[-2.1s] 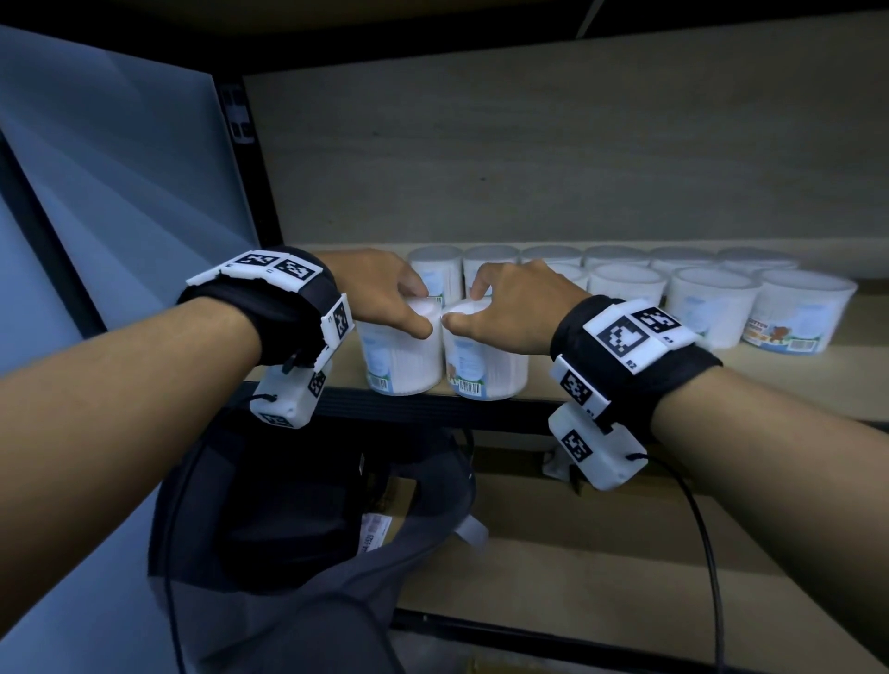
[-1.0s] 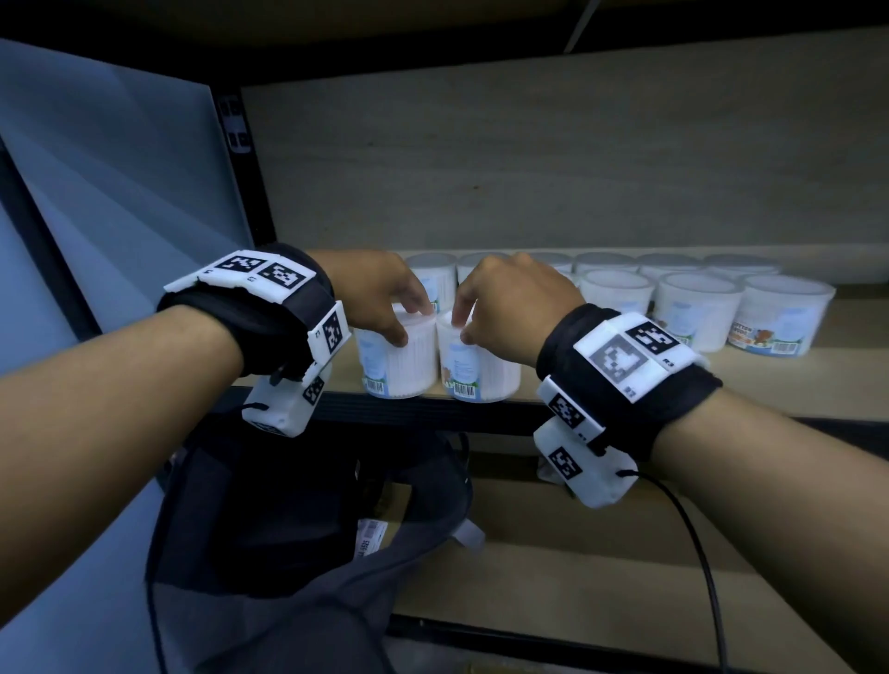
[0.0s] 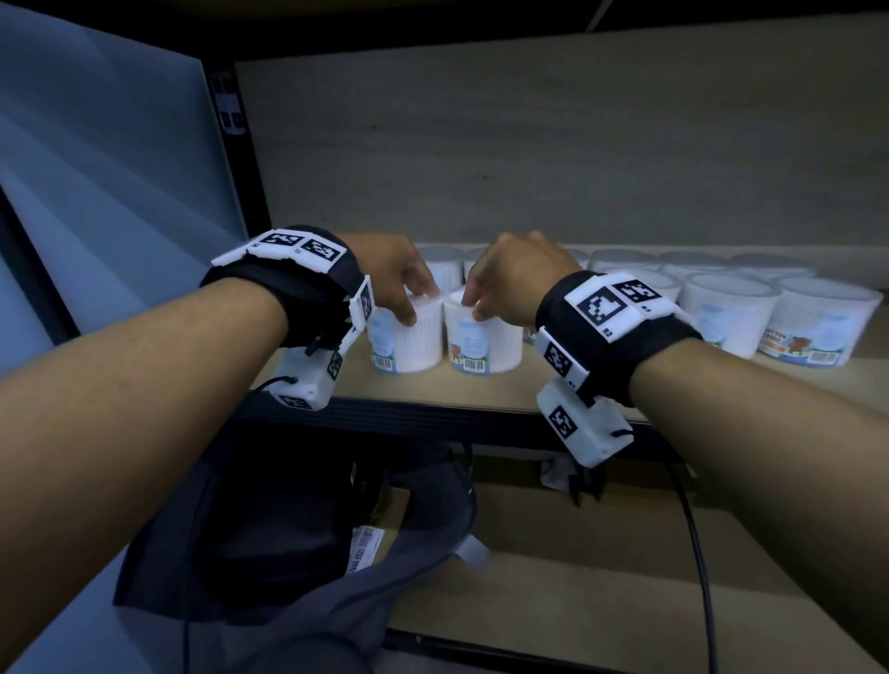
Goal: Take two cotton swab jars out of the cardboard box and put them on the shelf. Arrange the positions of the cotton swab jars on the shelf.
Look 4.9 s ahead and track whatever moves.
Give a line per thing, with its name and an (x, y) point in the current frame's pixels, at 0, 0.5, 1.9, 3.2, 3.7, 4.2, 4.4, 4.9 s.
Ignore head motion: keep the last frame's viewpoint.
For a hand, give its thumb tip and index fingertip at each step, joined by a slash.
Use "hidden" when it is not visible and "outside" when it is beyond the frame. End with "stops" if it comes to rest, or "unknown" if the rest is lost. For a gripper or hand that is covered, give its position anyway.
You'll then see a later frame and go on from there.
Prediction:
white cotton swab jar: (406, 333) (408, 324) (419, 310) (436, 283) stops
white cotton swab jar: (483, 335) (480, 323) (485, 311) (489, 283) stops
left hand: (412, 319)/(436, 291) (414, 308)/(436, 286) (426, 295)/(443, 270) (449, 283)/(467, 255) (630, 279)/(625, 242) (757, 303)/(753, 258) (774, 305)/(772, 258) (760, 315)/(756, 276)
right hand: (474, 312)/(468, 304) (476, 304)/(471, 299) (480, 294)/(471, 286) (542, 253)/(505, 251) (725, 247)/(681, 239) (840, 282)/(806, 260) (834, 284)/(821, 259) (797, 297)/(814, 271)

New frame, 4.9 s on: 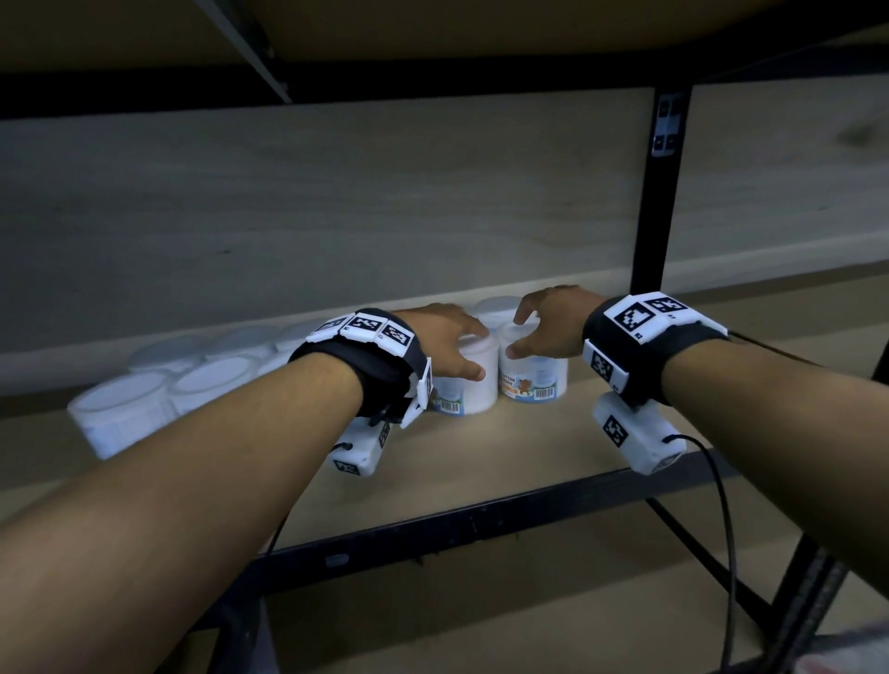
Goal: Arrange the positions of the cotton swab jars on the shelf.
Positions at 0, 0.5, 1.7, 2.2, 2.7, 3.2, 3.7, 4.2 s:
left hand: (482, 369)/(482, 327) (482, 367)/(487, 327) (503, 367)/(488, 327) (477, 368)/(491, 324) (507, 357)/(464, 336) (501, 340)/(466, 333) (487, 365)/(465, 339) (513, 382)/(474, 352)
right hand: (504, 349)/(520, 318) (492, 350)/(529, 330) (527, 349)/(525, 332) (510, 346)/(527, 325) (511, 345)/(525, 327) (513, 346)/(522, 329) (510, 344)/(531, 333) (519, 347)/(530, 341)

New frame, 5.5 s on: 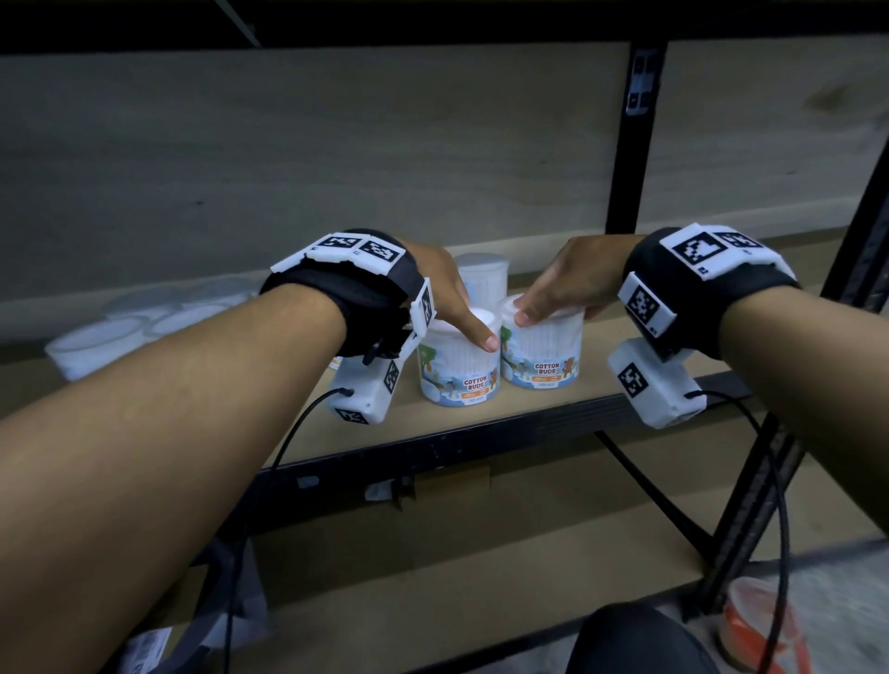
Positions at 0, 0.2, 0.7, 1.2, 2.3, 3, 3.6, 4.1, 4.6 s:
white cotton swab jar: hidden hidden hidden hidden (345, 327) (351, 332) (349, 331) (347, 333) (355, 343)
white cotton swab jar: (460, 361) (462, 363) (469, 372) (468, 369) (458, 379) stops
white cotton swab jar: (542, 345) (546, 348) (555, 354) (554, 353) (538, 380) stops
left hand: (502, 336)/(470, 324) (510, 341)/(476, 328) (522, 353)/(485, 340) (512, 333)/(478, 317) (293, 333)/(302, 282) (292, 336)/(306, 289) (293, 337)/(307, 292) (296, 339)/(305, 295) (307, 340)/(281, 315)
right hand: (513, 317)/(519, 309) (518, 320)/(522, 311) (531, 325)/(533, 317) (521, 314)/(526, 307) (330, 299)/(364, 268) (311, 322)/(344, 299) (304, 328)/(341, 304) (308, 338)/(333, 307) (355, 322)/(339, 295)

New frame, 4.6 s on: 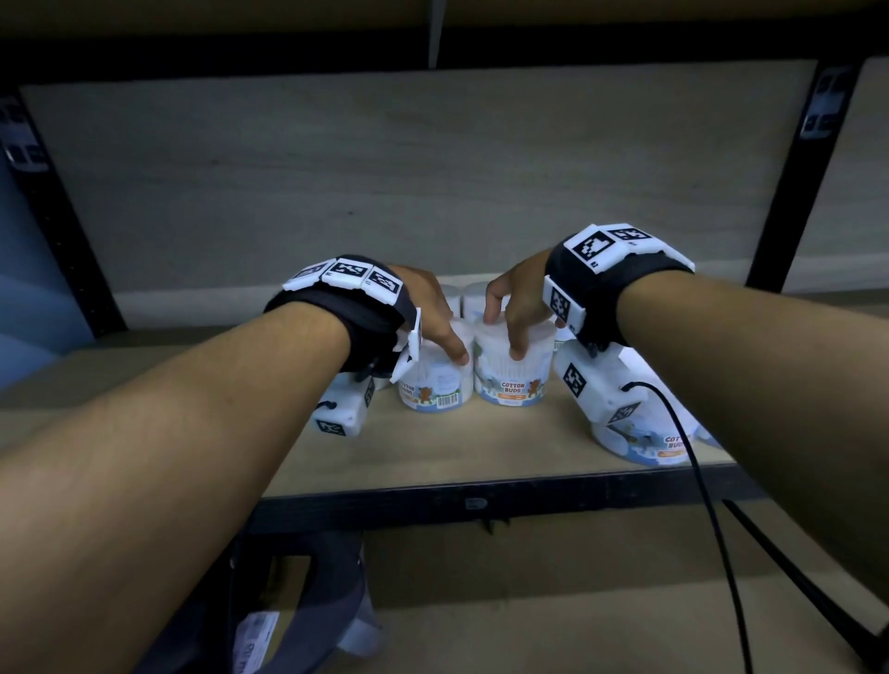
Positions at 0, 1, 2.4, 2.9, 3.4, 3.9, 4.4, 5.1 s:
white cotton swab jar: (435, 371) (444, 379) (443, 379) (444, 392) (447, 410) (450, 416) (448, 415) (444, 423)
white cotton swab jar: (513, 364) (523, 370) (525, 374) (532, 387) (544, 403) (549, 409) (548, 406) (542, 431)
left hand: (470, 357)/(439, 329) (490, 353)/(420, 336) (478, 352)/(462, 334) (485, 363)/(469, 346) (493, 382)/(477, 361) (496, 389)/(478, 365) (496, 383)/(478, 357) (334, 352)/(334, 328)
right hand: (519, 344)/(495, 313) (546, 364)/(502, 337) (506, 350)/(495, 326) (508, 366)/(503, 341) (518, 384)/(512, 356) (521, 394)/(513, 365) (530, 390)/(519, 360) (383, 341)/(399, 325)

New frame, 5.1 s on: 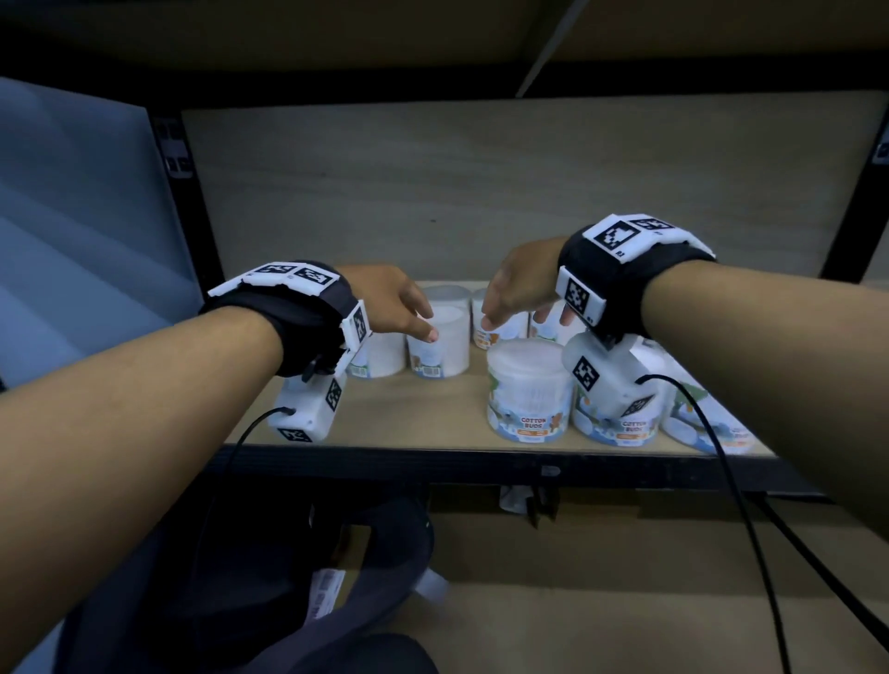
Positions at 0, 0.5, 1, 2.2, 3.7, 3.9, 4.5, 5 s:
white cotton swab jar: (378, 349) (378, 349) (371, 342) (372, 347) (357, 372) (355, 379) (351, 386) (349, 387)
white cotton swab jar: (439, 341) (439, 341) (434, 341) (437, 346) (432, 371) (432, 377) (432, 387) (432, 388)
left hand: (440, 333)/(434, 316) (389, 322)/(386, 297) (391, 341)/(393, 296) (393, 328)/(394, 310) (384, 350)/(386, 328) (384, 356)/(386, 335) (375, 372)/(380, 337) (368, 377)/(392, 345)
right hand: (483, 326)/(491, 315) (433, 320)/(448, 302) (406, 329)/(417, 284) (419, 319)/(409, 301) (409, 345)/(398, 324) (410, 349)/(397, 325) (400, 375)/(409, 335) (387, 357)/(424, 324)

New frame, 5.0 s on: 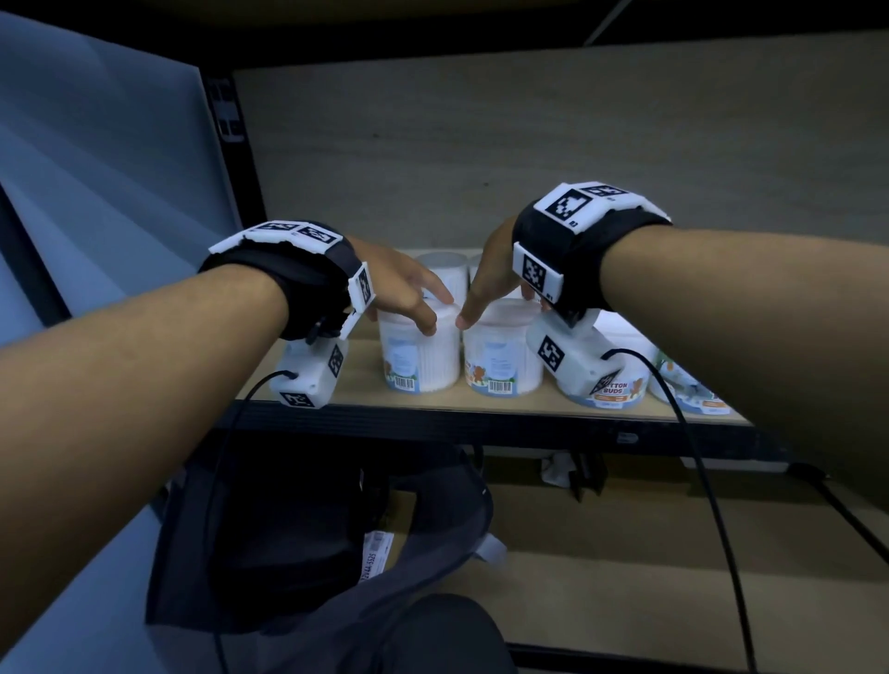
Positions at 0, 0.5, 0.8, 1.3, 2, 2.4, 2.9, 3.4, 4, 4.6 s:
white cotton swab jar: (420, 349) (421, 349) (423, 351) (422, 350) (430, 352) (429, 351) (428, 352) (429, 351) (446, 368) (446, 368)
left hand: (444, 338)/(460, 308) (445, 331)/(449, 311) (458, 320)/(442, 309) (445, 344)/(453, 310) (477, 335)/(446, 323) (451, 333)/(446, 322) (460, 334)/(445, 323) (467, 319)/(449, 291) (577, 269)/(568, 258) (748, 233)/(736, 216)
right hand: (463, 318)/(494, 286) (474, 334)/(489, 300) (489, 342)/(480, 313) (469, 333)/(494, 305) (503, 335)/(491, 308) (501, 337)/(493, 310) (503, 334)/(490, 309) (485, 324)/(490, 302) (621, 273)/(614, 265) (816, 250)/(799, 237)

